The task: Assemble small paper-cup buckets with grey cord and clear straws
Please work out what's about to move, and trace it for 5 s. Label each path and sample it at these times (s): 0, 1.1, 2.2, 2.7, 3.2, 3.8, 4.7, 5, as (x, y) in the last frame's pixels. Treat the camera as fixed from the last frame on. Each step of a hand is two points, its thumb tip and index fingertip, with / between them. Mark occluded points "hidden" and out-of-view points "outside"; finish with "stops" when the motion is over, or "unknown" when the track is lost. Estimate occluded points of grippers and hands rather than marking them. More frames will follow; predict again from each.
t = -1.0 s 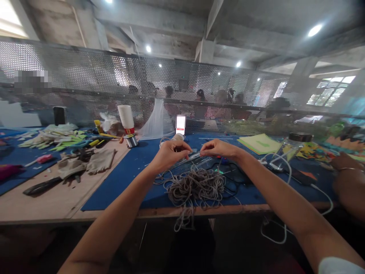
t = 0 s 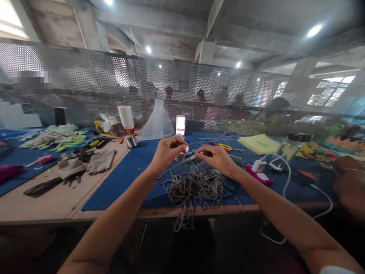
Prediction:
thin clear straw strand: (192, 151) (195, 151) (191, 152) (194, 148) (195, 150) (191, 152) (196, 152) (198, 155)
left hand: (186, 146)/(188, 147) (190, 157)/(193, 159) (186, 148)/(188, 148) (190, 153)/(192, 153) (190, 151)/(192, 152) (186, 148)/(188, 148) (190, 155)/(193, 156) (191, 162)/(195, 164)
right hand: (197, 156)/(196, 157) (197, 149)/(198, 149) (196, 156)/(192, 155) (199, 142)/(199, 142) (198, 149)/(198, 152) (195, 156)/(192, 156) (201, 150)/(201, 152) (203, 153)/(203, 153)

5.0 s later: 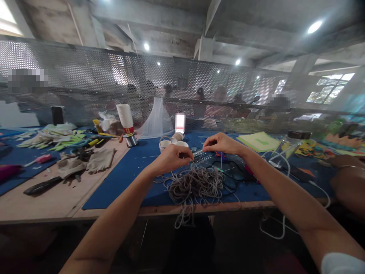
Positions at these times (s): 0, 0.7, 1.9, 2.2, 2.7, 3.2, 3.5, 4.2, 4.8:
thin clear straw strand: (198, 153) (196, 154) (190, 148) (190, 150) (194, 146) stops
left hand: (191, 160)/(194, 161) (190, 160)/(193, 161) (188, 147)/(188, 147) (186, 145)/(187, 145) (188, 148)/(192, 149) (189, 147)/(191, 148) (189, 148)/(191, 149) (191, 147)/(190, 148) (189, 146)/(189, 146)
right hand: (203, 151)/(203, 151) (200, 151)/(201, 152) (194, 150)/(193, 151) (196, 157)/(191, 154) (200, 145)/(197, 145) (200, 146)/(195, 145) (198, 148)/(195, 146) (197, 157)/(192, 154) (196, 156)/(191, 153)

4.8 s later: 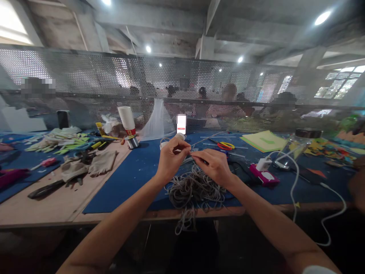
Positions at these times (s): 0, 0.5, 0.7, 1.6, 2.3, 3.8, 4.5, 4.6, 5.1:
thin clear straw strand: (192, 149) (194, 149) (195, 148) (199, 149) (201, 148) stops
left hand: (189, 148)/(189, 148) (191, 149)/(194, 149) (192, 149)/(194, 149) (193, 151)/(196, 150) (197, 154)/(195, 156) (197, 154)/(197, 155) (197, 152)/(198, 156) (197, 152)/(197, 158) (198, 155)/(197, 156)
right hand: (196, 159)/(191, 156) (197, 160)/(192, 157) (197, 161)/(192, 159) (204, 146)/(203, 147) stops

